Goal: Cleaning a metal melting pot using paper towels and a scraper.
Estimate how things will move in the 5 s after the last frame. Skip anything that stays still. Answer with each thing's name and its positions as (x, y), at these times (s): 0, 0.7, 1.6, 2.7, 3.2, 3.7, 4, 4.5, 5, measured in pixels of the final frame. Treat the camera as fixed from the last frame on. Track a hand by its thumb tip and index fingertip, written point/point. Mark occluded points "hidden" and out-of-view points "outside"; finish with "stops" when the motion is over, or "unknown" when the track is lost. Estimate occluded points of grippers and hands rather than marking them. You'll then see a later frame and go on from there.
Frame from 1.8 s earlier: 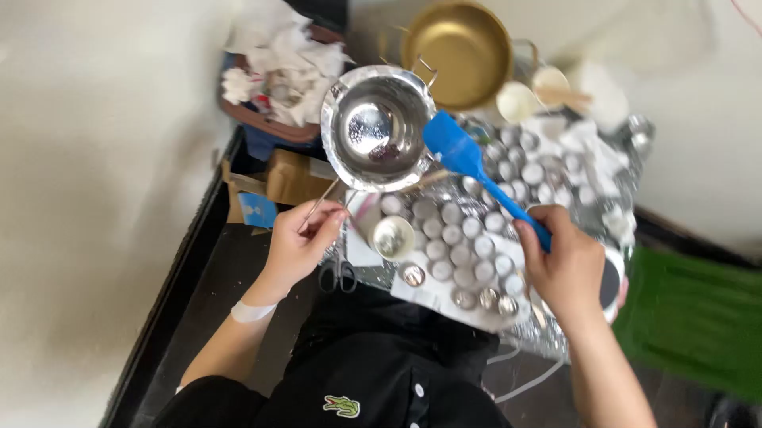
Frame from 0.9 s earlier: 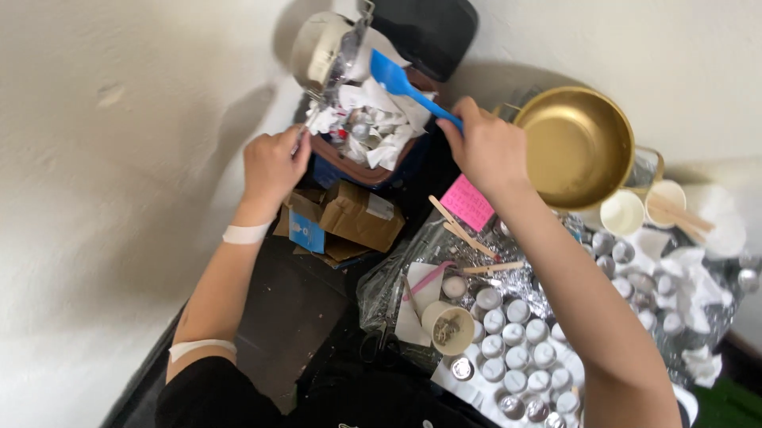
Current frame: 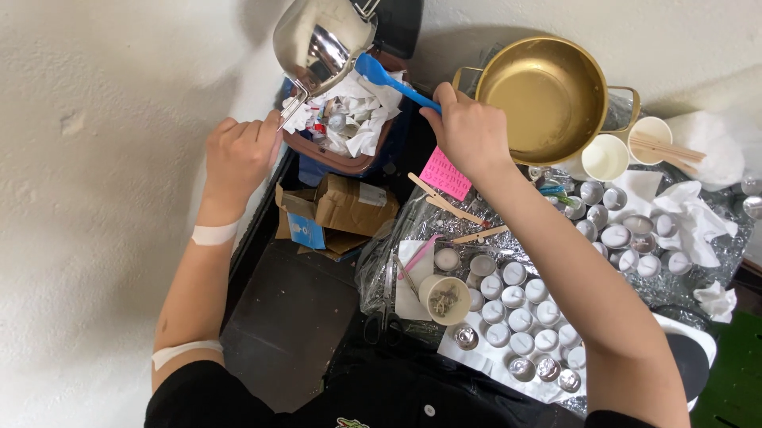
steel melting pot: (321, 40) (322, 30) (307, 22) (293, 18) (299, 16) (288, 29) (305, 27) (306, 30) (296, 15)
blue silicone spatula: (396, 84) (365, 53) (369, 82) (377, 80) (379, 80) (369, 70) (328, 51) (370, 78) (385, 85)
left hand: (277, 125)/(275, 115) (290, 111)/(286, 108) (281, 102)/(278, 101) (279, 99)/(278, 99) (283, 97)/(282, 97) (271, 106)/(268, 103) (283, 110)/(281, 105) (283, 107)/(281, 104) (280, 101)/(276, 99)
right hand: (423, 111)/(445, 106) (372, 60)/(368, 50) (384, 92)/(384, 87) (394, 98)/(391, 88) (390, 97)/(392, 89) (391, 91)/(386, 81) (341, 64)/(337, 54) (386, 92)/(383, 92) (395, 100)/(402, 106)

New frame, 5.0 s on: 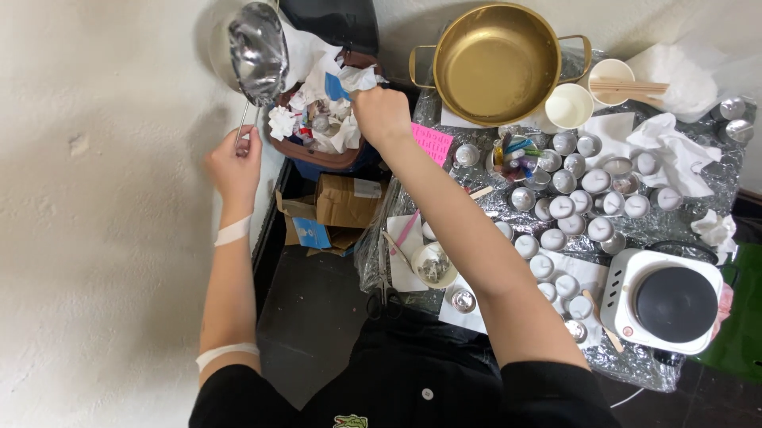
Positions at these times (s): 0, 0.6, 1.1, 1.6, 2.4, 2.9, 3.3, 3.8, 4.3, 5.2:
steel melting pot: (251, 52) (278, 99) (502, 232) (589, 316) (609, 333) (609, 327) (613, 335) (589, 303) (568, 281) (527, 246)
blue silicone spatula: (345, 94) (376, 130) (640, 343) outside outside outside outside outside outside (696, 418)
left hand: (254, 130)/(251, 129) (265, 170)/(272, 171) (423, 316)/(427, 307) (495, 372)/(494, 363) (516, 373)/(520, 367) (518, 370)/(522, 364) (524, 376)/(524, 372) (502, 357)/(504, 348) (491, 347)/(492, 338) (464, 326)/(465, 320)
right hand: (358, 105)/(365, 109) (406, 155)/(402, 130) (657, 364)/(620, 342) outside outside outside outside outside outside outside

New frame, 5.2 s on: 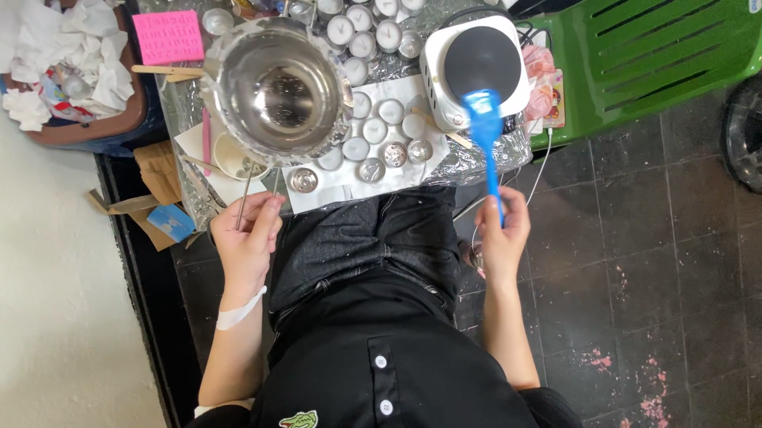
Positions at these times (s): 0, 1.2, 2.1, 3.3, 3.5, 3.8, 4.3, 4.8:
steel melting pot: (277, 92) outside (443, 68) (417, 108) (397, 126) (396, 144) (401, 151) (408, 157)
blue silicone spatula: (489, 152) outside outside stops
white paper towel: hidden hidden hidden (542, 140) (453, 149) (407, 143) (395, 152) (392, 162)
left hand: (275, 201)/(279, 197) (275, 107)/(274, 102) (370, 128)/(370, 129) (369, 197)/(364, 196) (358, 217)/(353, 217) (359, 234)/(352, 235) (364, 240)/(356, 242) (369, 244)/(362, 244)
right hand: (484, 199)/(488, 192) outside (495, 92)/(498, 75) (549, 156)/(614, 92) (491, 158)/(497, 127) (419, 147)/(414, 127) (418, 157)/(412, 112) (397, 150)/(393, 132)

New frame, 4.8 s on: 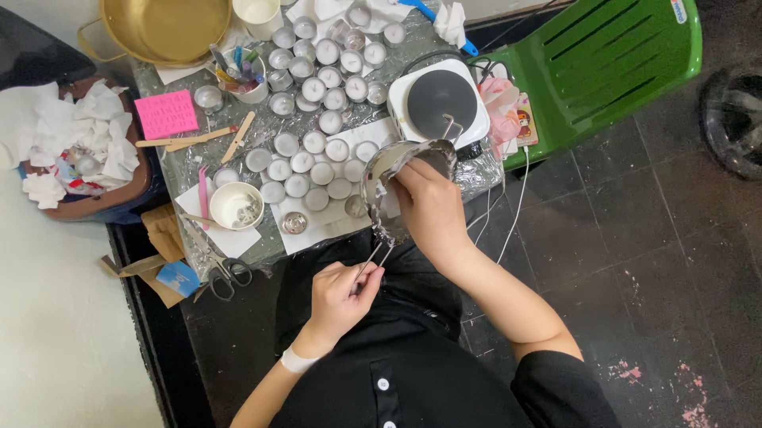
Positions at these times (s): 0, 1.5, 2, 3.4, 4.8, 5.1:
steel melting pot: (405, 188) (386, 172) (380, 175) (370, 170) (280, 96) (259, 93)
white paper towel: (392, 195) (375, 202) (386, 229) (492, 176) (383, 87) (344, 85)
left hand: (380, 269)/(375, 270) (364, 256)/(356, 256) (365, 252)/(357, 251) (346, 265)/(348, 266) (267, 198)/(271, 196) (244, 193)/(246, 191)
right hand: (395, 184)/(390, 169) (382, 201)/(375, 190) (376, 209)/(366, 201) (490, 172)/(495, 144) (412, 81)/(404, 69) (361, 89)/(362, 68)

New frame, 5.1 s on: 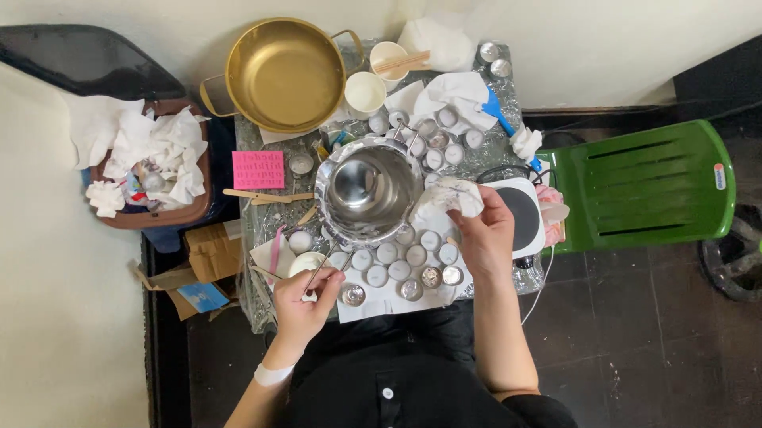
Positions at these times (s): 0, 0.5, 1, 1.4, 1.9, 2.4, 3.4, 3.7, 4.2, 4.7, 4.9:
steel melting pot: (369, 189) (333, 190) (252, 233) (124, 308) (129, 282) (348, 205) (468, 241) (448, 244) (451, 266) (461, 275) (456, 272)
white paper towel: (446, 200) (415, 201) (289, 208) (139, 207) (138, 195) hidden hidden hidden hidden hidden hidden
white paper towel: hidden hidden hidden hidden hidden hidden (630, 244) (508, 243) (479, 283) (446, 274) (438, 273)
left hand: (338, 276)/(338, 273) (312, 281)/(313, 275) (264, 331)/(269, 327) (189, 371)/(195, 365) (188, 352)/(196, 346) (317, 295)/(326, 297) (419, 304)/(416, 301) (414, 315)/(410, 312) (410, 341)/(404, 337) (420, 348)/(413, 344) (419, 350)/(412, 344)
right hand: (460, 206)/(466, 190) (429, 208)/(441, 200) (313, 208)/(313, 193) (155, 200)/(149, 186) (229, 211)/(205, 188) (593, 198)/(600, 190) (690, 284)/(685, 256) (524, 284)/(539, 282) (514, 310)/(503, 291) (452, 285)/(454, 261) (444, 284)/(449, 259)

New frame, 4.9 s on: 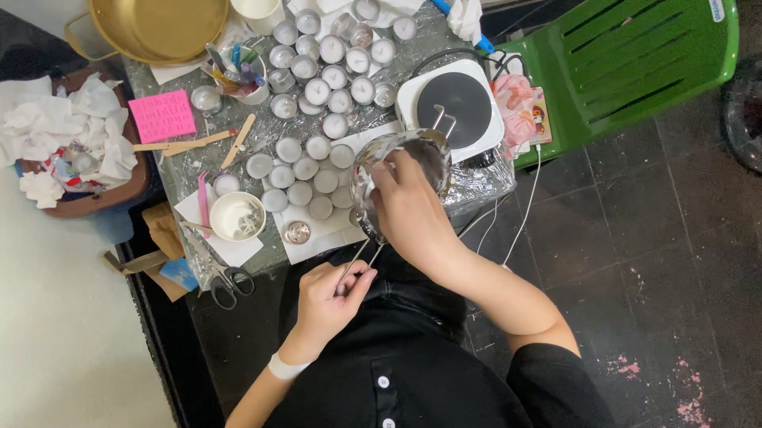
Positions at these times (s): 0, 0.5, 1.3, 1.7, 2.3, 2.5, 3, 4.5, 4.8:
steel melting pot: (400, 181) (400, 177) (398, 172) (398, 164) (413, 179) (410, 178) (406, 166) (380, 162) (396, 169)
white paper towel: (371, 182) (379, 197) (378, 167) (390, 163) (398, 194) (392, 193) (408, 182) (505, 182) (419, 184)
left hand: (373, 272)/(364, 267) (367, 267)/(359, 260) (370, 262)/(364, 256) (372, 256)/(367, 256) (356, 260)/(361, 254) (357, 262)/(363, 254) (368, 257)/(367, 245) (323, 257)/(339, 261) (335, 262)/(348, 263)
right hand: (382, 194)/(379, 163) (398, 214)/(381, 199) (384, 202)/(363, 187) (405, 184)/(385, 152) (421, 210)/(415, 187) (420, 206)/(402, 186) (394, 200)/(397, 208) (506, 188)/(507, 177) (423, 211)/(422, 176)

